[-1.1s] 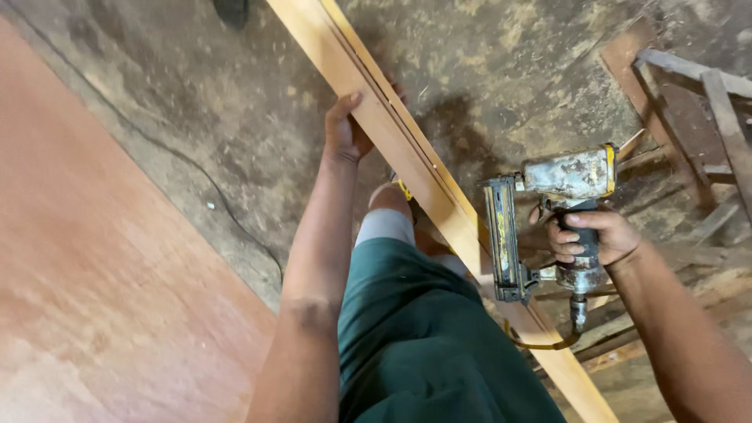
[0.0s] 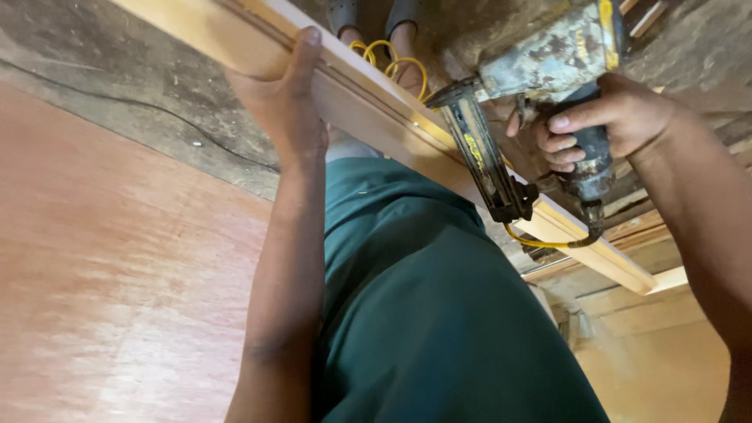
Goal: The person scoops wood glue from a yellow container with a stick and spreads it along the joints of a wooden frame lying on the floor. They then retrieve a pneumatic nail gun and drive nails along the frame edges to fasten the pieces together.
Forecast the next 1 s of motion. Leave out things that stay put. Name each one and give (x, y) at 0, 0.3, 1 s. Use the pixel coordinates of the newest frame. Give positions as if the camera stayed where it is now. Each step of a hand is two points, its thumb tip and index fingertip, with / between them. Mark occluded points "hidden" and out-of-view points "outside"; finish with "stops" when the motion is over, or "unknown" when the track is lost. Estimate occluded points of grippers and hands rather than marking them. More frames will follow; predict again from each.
left hand: (312, 43)/(248, 25) (238, 69)/(266, 13) (236, 63)/(310, 33)

